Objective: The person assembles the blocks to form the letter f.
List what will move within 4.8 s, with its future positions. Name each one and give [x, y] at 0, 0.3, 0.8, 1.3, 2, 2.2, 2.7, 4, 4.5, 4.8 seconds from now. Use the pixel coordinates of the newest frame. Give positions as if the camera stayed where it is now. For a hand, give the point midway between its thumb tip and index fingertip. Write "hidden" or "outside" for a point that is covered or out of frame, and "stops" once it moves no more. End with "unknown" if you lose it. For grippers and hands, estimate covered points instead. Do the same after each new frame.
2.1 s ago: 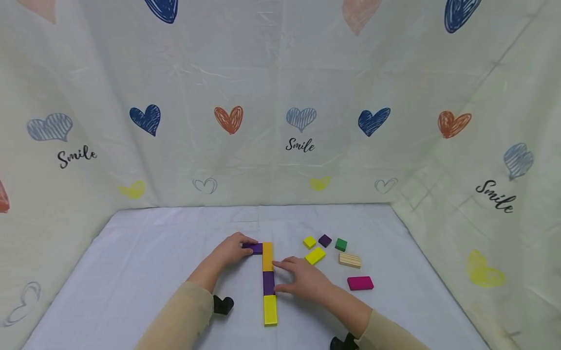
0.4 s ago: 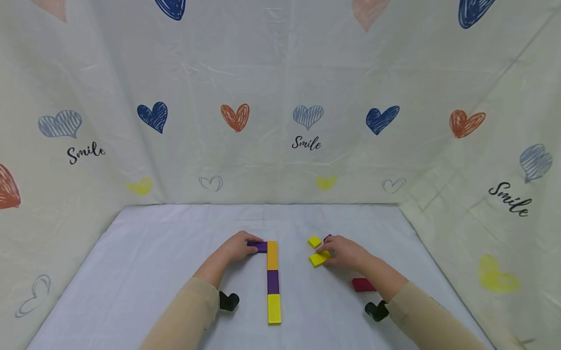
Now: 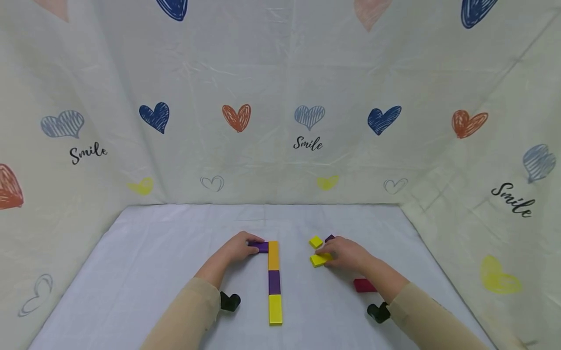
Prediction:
long yellow block: [321, 259] [317, 256] [309, 247] [295, 249] [289, 247] stops
right hand: [329, 262] [326, 259] [316, 249] [301, 252] [294, 250] [294, 250] [294, 248] [357, 266] [367, 285] [367, 289]

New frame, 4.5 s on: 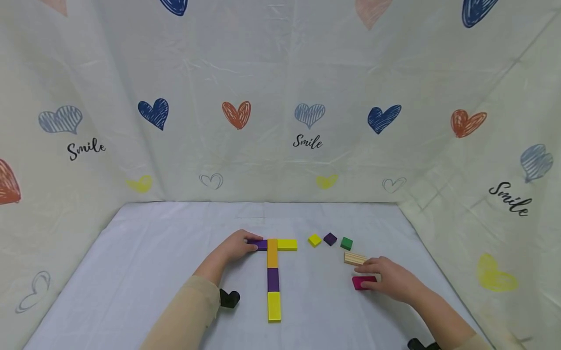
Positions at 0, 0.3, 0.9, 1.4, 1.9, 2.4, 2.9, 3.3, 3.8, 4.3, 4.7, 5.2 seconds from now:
magenta block: [364, 282] [364, 281] [363, 281] [364, 285] [354, 276] [334, 257] [310, 239] [291, 229] [278, 225] [273, 227] stops
right hand: [366, 283] [365, 287] [365, 286] [363, 283] [356, 270] [338, 250] [315, 233] [297, 223] [284, 219] [280, 221] [279, 224] [279, 226]

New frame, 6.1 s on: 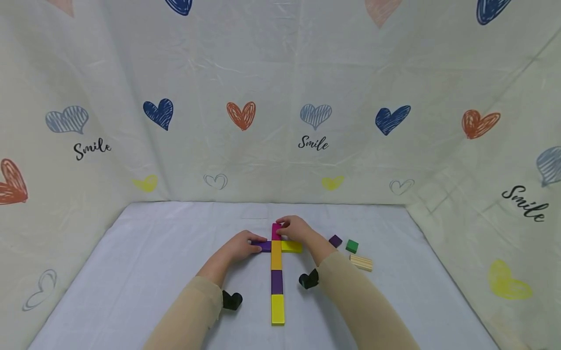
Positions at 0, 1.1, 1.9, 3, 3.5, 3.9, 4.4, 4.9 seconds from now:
natural wood block: [361, 262] [361, 262] [361, 262] [360, 264] [361, 267] [355, 259] [338, 240] [311, 224]
right hand: [283, 229] [307, 229] [354, 251] [366, 266] [365, 265] [360, 254] [344, 235] [317, 220]

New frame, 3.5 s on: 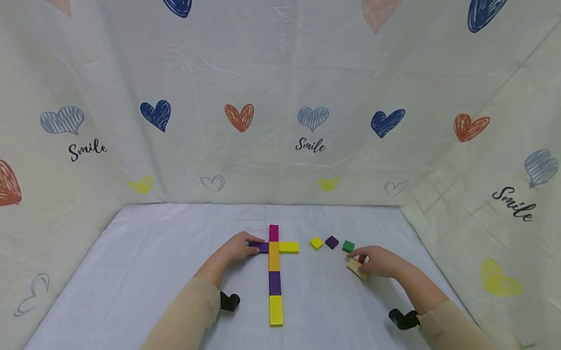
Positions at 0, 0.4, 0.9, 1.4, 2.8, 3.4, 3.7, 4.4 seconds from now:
natural wood block: [358, 267] [352, 259] [335, 241] [308, 225] [281, 215] stops
right hand: [361, 265] [356, 254] [341, 236] [314, 221] [290, 210] stops

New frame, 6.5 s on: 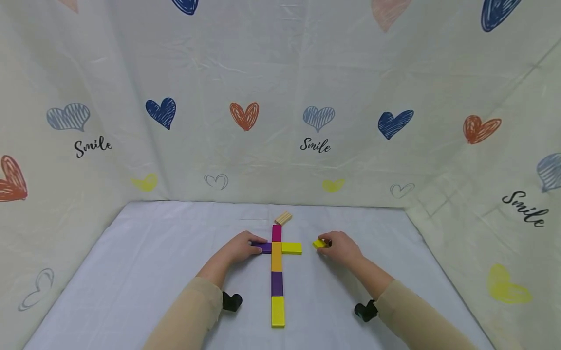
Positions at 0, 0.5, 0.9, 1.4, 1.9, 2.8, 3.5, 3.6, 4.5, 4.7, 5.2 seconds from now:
small yellow square block: [320, 244] [319, 237] [311, 224] [303, 213] [299, 212] stops
right hand: [326, 247] [324, 239] [318, 226] [308, 215] [304, 214] [308, 212] [305, 213] [305, 213] [305, 212] [306, 210] [316, 214]

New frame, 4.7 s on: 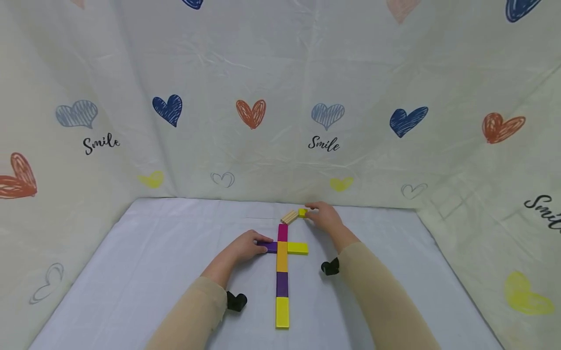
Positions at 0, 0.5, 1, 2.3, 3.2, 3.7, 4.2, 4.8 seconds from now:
small purple square block: hidden [342, 245] [342, 245] [342, 245] [333, 228] [322, 219] [315, 215] [314, 215]
right hand: [313, 211] [324, 215] [343, 231] [352, 246] [342, 230] [329, 221] [322, 218] [321, 218]

